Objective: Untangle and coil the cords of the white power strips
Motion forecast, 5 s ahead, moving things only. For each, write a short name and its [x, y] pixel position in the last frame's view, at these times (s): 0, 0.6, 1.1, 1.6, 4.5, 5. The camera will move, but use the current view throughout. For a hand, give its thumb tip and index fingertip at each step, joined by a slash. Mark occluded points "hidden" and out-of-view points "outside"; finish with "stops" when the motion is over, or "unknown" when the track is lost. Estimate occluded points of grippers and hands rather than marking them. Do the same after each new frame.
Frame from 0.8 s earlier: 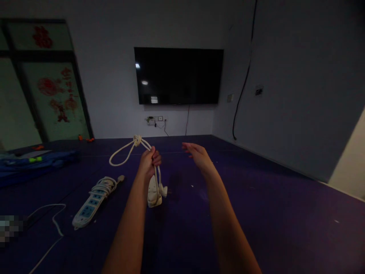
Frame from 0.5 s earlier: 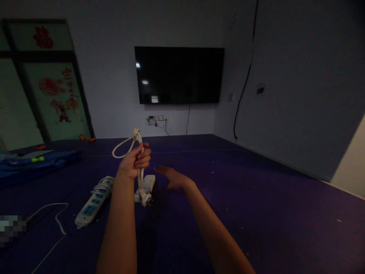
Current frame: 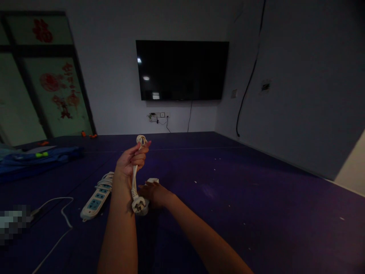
white power strip with cord: [146, 196] [144, 191] [145, 191] [144, 191] [138, 188] [138, 188]
left hand: [140, 145]/[147, 142] [139, 157]/[138, 162] [134, 161]/[136, 167] [136, 171]/[133, 169] [116, 182]/[111, 178] unknown
right hand: [148, 206]/[136, 196] [147, 195]/[138, 191] [152, 189]/[147, 182] [152, 190]/[146, 186] [183, 184]/[191, 196] [180, 186]/[188, 199]

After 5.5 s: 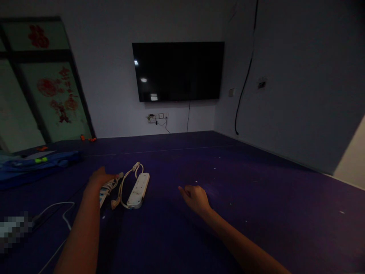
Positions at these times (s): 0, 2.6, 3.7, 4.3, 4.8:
white power strip with cord: [139, 190] hidden [161, 188] [166, 191] [167, 190]
right hand: [180, 187]/[188, 199] [183, 188]/[190, 198] [196, 137]/[196, 130] [199, 140]/[199, 131] [184, 144]/[183, 128]

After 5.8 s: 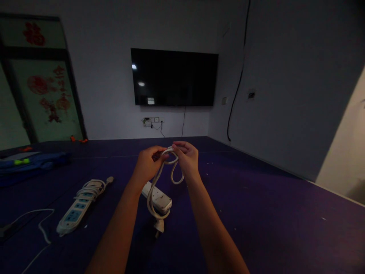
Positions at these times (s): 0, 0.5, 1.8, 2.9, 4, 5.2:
white power strip with cord: [156, 197] [158, 198] [157, 197] [157, 197] [152, 200] [159, 184]
left hand: [169, 156]/[169, 152] [170, 155]/[172, 155] [172, 170]/[173, 170] [163, 164]/[162, 163] [167, 173]/[166, 169] [166, 172]/[159, 174]
right hand: [172, 145]/[174, 145] [176, 145]/[178, 145] [174, 169]/[168, 169] [178, 150]/[176, 154] [172, 165]/[170, 166] [193, 144]/[189, 145]

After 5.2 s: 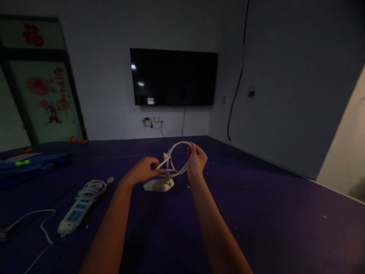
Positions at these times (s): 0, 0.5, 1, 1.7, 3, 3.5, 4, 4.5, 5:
white power strip with cord: [159, 184] [158, 185] [152, 195] [155, 197] [161, 195] [148, 198] [146, 192] [164, 195] [153, 179]
left hand: [166, 172]/[159, 173] [169, 162]/[166, 155] [162, 156]/[150, 137] [157, 161]/[160, 154] [153, 151]/[144, 162] [148, 155]/[147, 161] [154, 149]/[158, 152] [169, 186]/[167, 156] [159, 156]/[156, 151]
right hand: [193, 144]/[189, 145] [183, 143]/[183, 141] [167, 152]/[164, 147] [189, 139]/[183, 148] [219, 140]/[212, 146] [165, 156]/[171, 152] [156, 157]/[166, 156] [199, 140]/[207, 150] [215, 134]/[229, 141]

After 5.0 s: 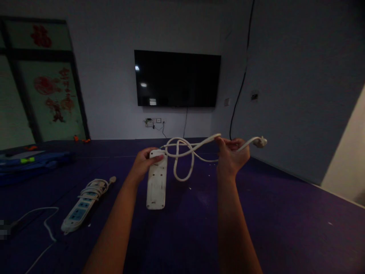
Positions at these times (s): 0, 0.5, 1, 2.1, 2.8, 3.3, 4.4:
white power strip with cord: [157, 180] [122, 170] [134, 166] [142, 161] [157, 179] [156, 182] [154, 185]
left hand: [163, 157]/[160, 152] [119, 148]/[112, 150] [137, 144]/[130, 141] [157, 157]/[157, 149] [168, 179]/[173, 173] [171, 188]/[175, 180] [194, 183]/[190, 179]
right hand: [220, 136]/[233, 143] [269, 148]/[259, 153] [225, 140]/[215, 146] [195, 161]/[195, 162] [201, 163]/[208, 162] [202, 162]/[205, 161] [203, 150]/[205, 148]

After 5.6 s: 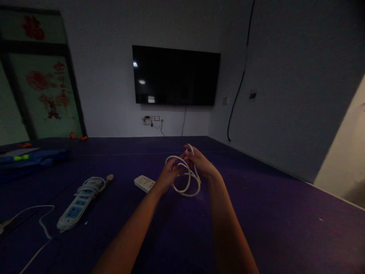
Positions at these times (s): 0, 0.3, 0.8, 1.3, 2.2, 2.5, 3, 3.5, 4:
white power strip with cord: [148, 185] [147, 185] [149, 185] [149, 184] [140, 177] stops
left hand: [184, 171]/[185, 159] [178, 165]/[180, 155] [168, 166]/[167, 167] [174, 179]/[175, 181] [156, 177]/[160, 177] [160, 185]/[163, 181] [180, 160]/[180, 169] [138, 145]/[142, 154] [119, 145]/[118, 147]
right hand: [184, 152]/[184, 148] [173, 160]/[173, 151] [181, 149]/[179, 145] [198, 145]/[199, 142] [238, 141]/[235, 140] [216, 139]/[208, 139] [197, 139]/[187, 141] [220, 143]/[211, 144] [225, 153]/[225, 153]

